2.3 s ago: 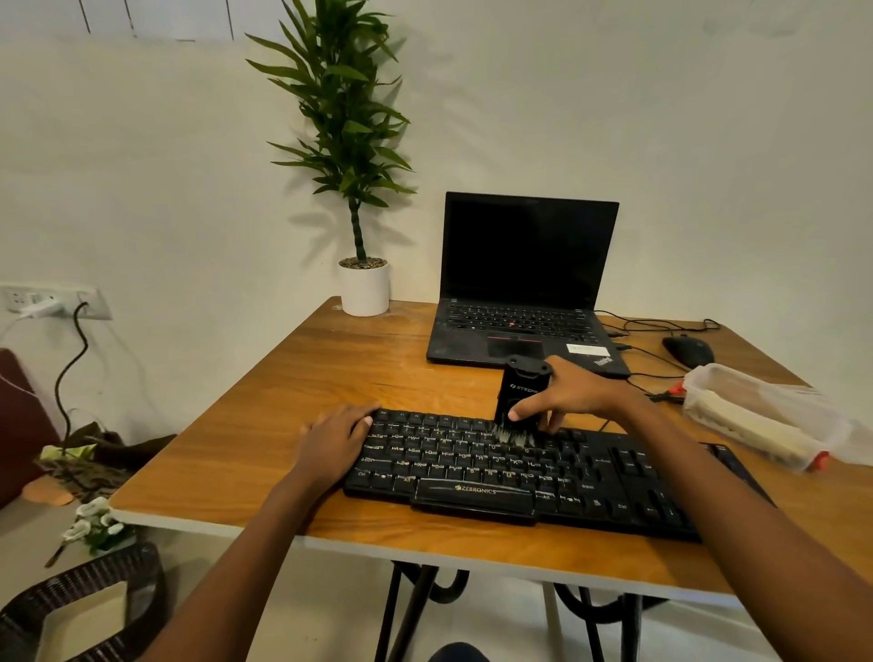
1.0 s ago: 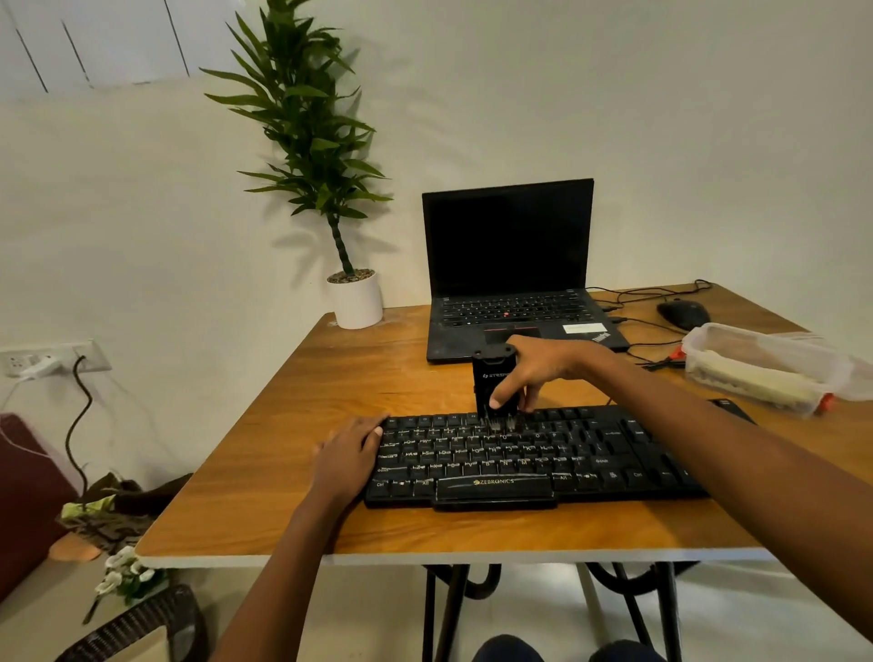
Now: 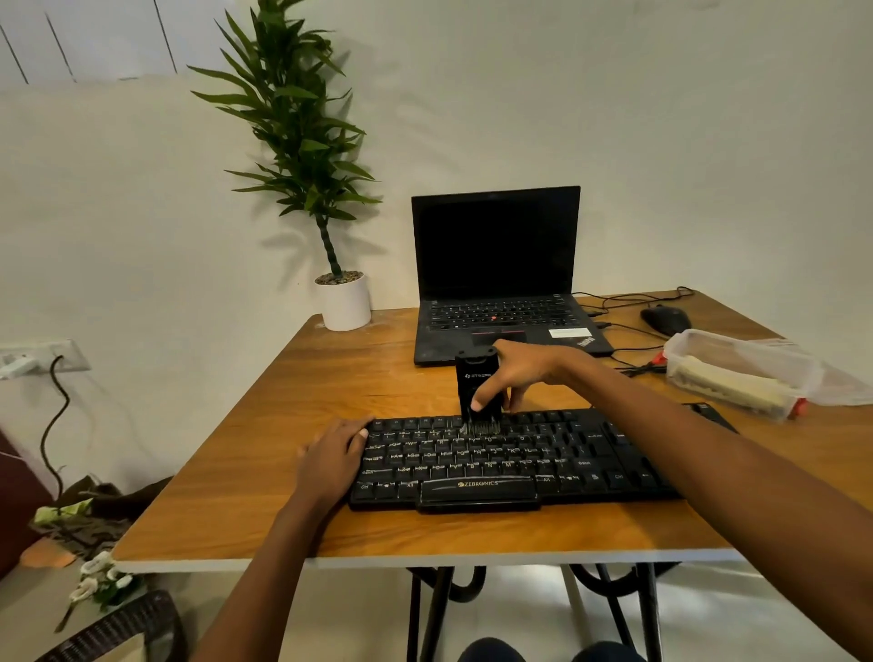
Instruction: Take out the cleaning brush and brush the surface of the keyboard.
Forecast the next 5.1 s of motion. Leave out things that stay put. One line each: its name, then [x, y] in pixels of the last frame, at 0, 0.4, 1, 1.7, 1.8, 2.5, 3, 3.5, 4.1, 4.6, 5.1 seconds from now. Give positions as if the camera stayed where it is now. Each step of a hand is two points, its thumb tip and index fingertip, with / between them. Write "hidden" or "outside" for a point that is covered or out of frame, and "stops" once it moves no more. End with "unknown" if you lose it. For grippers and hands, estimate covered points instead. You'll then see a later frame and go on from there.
black cleaning brush: [479, 389] [471, 389] [460, 392] [450, 389] [445, 394] [458, 388] [473, 389] [437, 378] [427, 387] [437, 387] [424, 388]
right hand: [476, 411]/[477, 399] [466, 410]/[472, 400] [457, 416]/[461, 403] [445, 412]/[452, 400] [443, 418]/[444, 403] [463, 415]/[459, 408] [472, 410]/[469, 400] [419, 389]/[425, 376] [405, 403]/[416, 391] [423, 404]/[423, 381] [414, 398]/[412, 365]

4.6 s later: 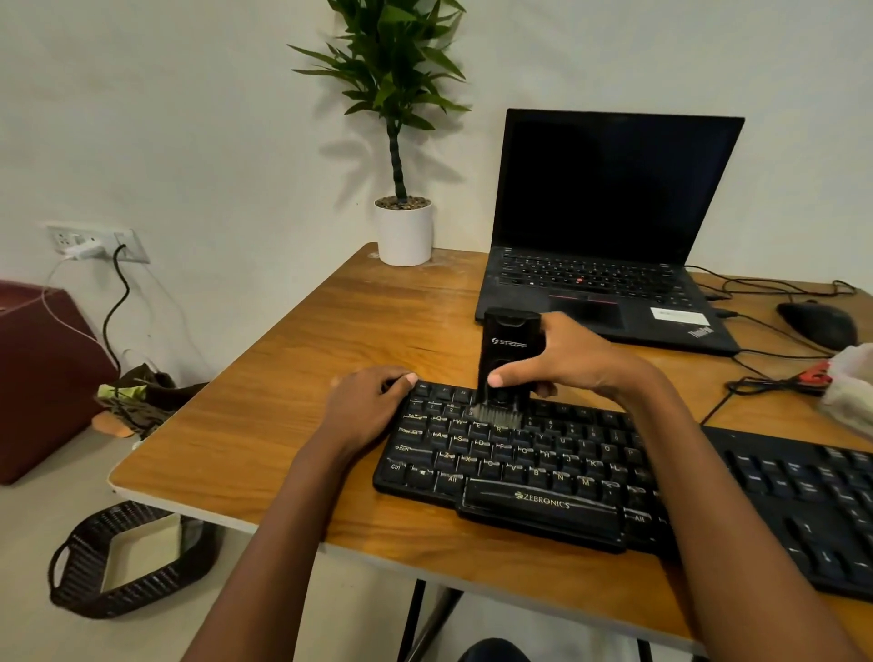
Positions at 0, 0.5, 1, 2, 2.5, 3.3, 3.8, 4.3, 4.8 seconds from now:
black cleaning brush: [507, 362] [489, 358] [477, 361] [458, 358] [466, 360] [437, 360] [427, 365] [423, 365] [430, 357]
left hand: [409, 367]/[418, 375] [410, 366]/[420, 376] [411, 367]/[419, 374] [410, 367]/[421, 381] [412, 370]/[424, 389] [409, 372]/[419, 395] [407, 372]/[419, 392] [403, 377]/[406, 402] [404, 377]/[405, 405]
right hand: [485, 379]/[490, 350] [474, 369]/[478, 325] [465, 370]/[468, 317] [439, 368]/[445, 314] [451, 374]/[452, 324] [424, 375]/[427, 314] [413, 378]/[417, 322] stops

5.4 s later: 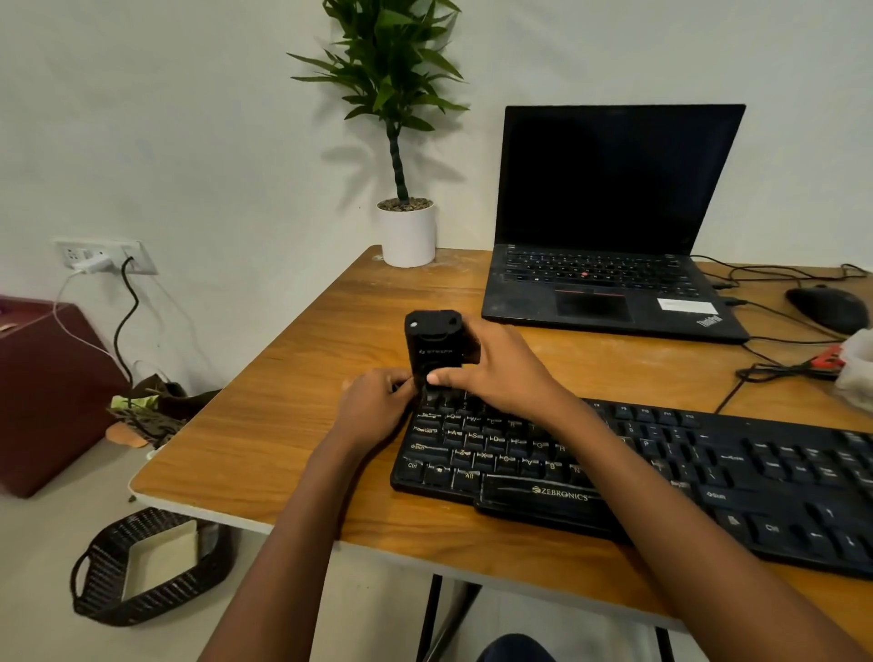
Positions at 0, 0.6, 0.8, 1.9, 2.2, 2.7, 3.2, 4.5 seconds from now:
black cleaning brush: [438, 358] [447, 362] [456, 354] [439, 359] [434, 369] [437, 370] [426, 371] [440, 370]
left hand: [415, 377]/[420, 400] [420, 372]/[432, 393] [424, 370]/[435, 388] [417, 375]/[420, 403] [413, 378]/[418, 404] [415, 378]/[420, 403] [410, 386]/[412, 404] [418, 377]/[423, 403]
right hand: [428, 375]/[427, 316] [434, 376]/[433, 329] [440, 370]/[447, 331] [419, 384]/[417, 339] [419, 390]/[415, 342] [429, 399]/[418, 351] [415, 396]/[410, 343] [435, 398]/[431, 355]

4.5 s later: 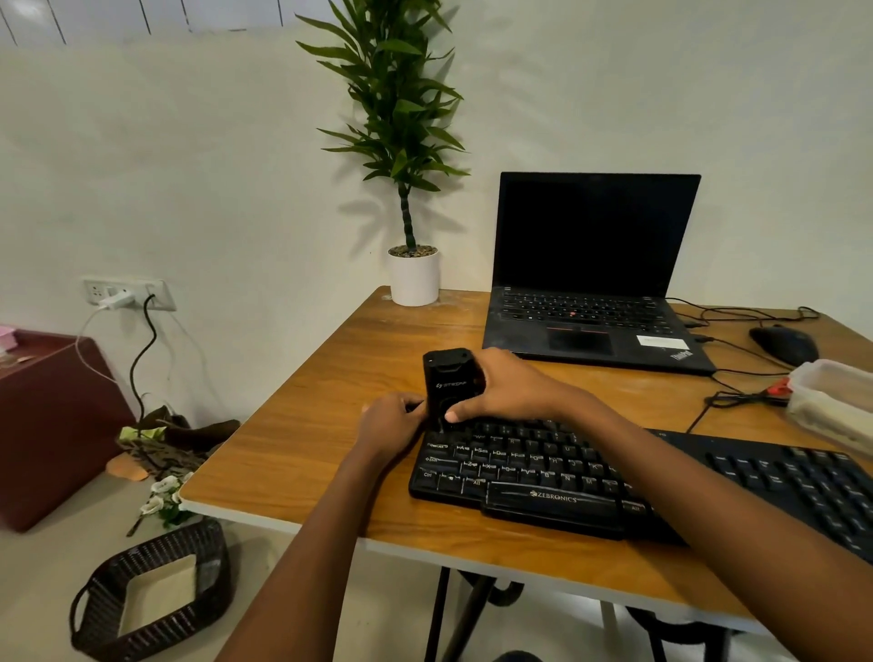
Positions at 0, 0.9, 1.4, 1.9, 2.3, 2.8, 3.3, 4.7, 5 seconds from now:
black cleaning brush: [452, 392] [468, 392] [490, 391] [488, 391] [486, 390] [494, 397] [514, 397] [527, 402] [541, 396]
left hand: [429, 401]/[434, 423] [432, 394]/[437, 404] stops
right hand: [447, 416]/[444, 380] [456, 414]/[453, 376] [487, 417]/[478, 385] [477, 416]/[474, 381] [477, 418]/[475, 385] [491, 421]/[481, 383] [505, 420]/[501, 379] [525, 428]/[518, 388] [530, 423]/[522, 373]

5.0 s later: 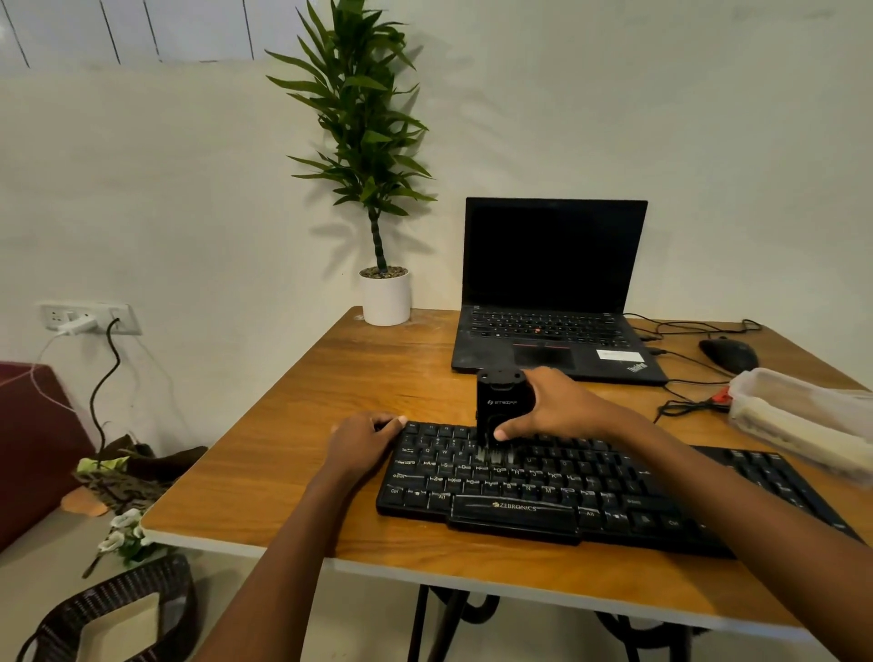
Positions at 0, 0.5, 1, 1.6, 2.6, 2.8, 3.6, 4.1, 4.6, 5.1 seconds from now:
black cleaning brush: [501, 411] [495, 410] [499, 411] [514, 419] [521, 415] [519, 413] [543, 414] [559, 407] [568, 415] [573, 413]
left hand: [403, 413]/[407, 421] [401, 412]/[407, 422] [401, 413]/[404, 420] [401, 413]/[405, 420] [402, 414]/[404, 418] [403, 403]/[403, 438] [549, 563]/[545, 528] [544, 551]/[538, 522] stops
right hand: [491, 437]/[483, 389] [489, 435]/[482, 398] [491, 437]/[479, 393] [509, 441]/[498, 400] [514, 438]/[510, 397] [509, 442]/[499, 391] [536, 436]/[532, 402] [549, 431]/[544, 401] [560, 438]/[554, 405] [576, 443]/[564, 414]

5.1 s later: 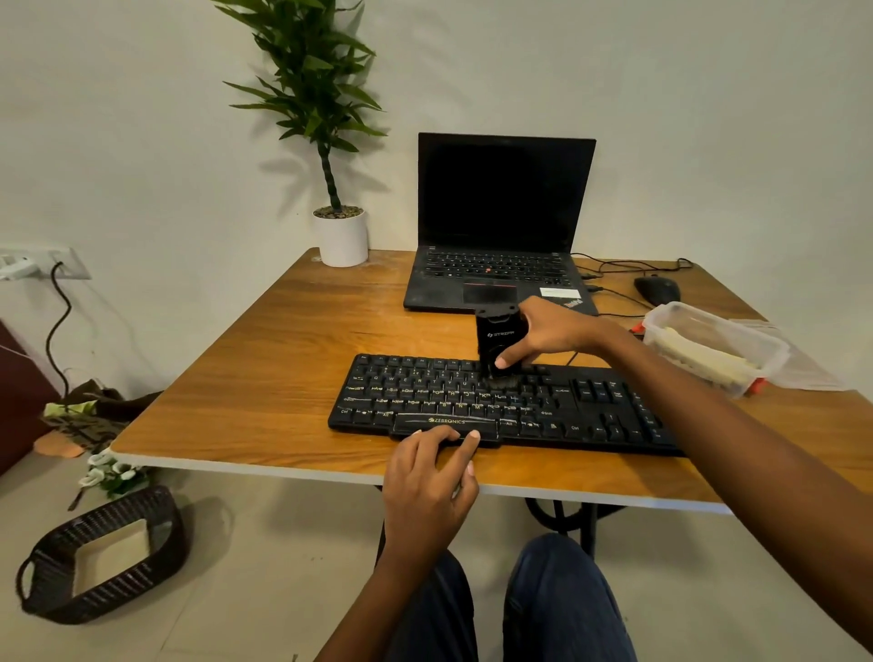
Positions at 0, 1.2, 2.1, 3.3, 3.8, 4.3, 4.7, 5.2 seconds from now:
black cleaning brush: [501, 343] [511, 342] [562, 373] [554, 369] [549, 368] [532, 365] [529, 360] [523, 360]
right hand: [501, 368]/[494, 344] [499, 359]/[503, 331] [543, 355]/[562, 352] [538, 345]/[549, 345] [532, 348]/[542, 346] [512, 353]/[515, 348] [508, 353]/[507, 352] [503, 355]/[501, 351]

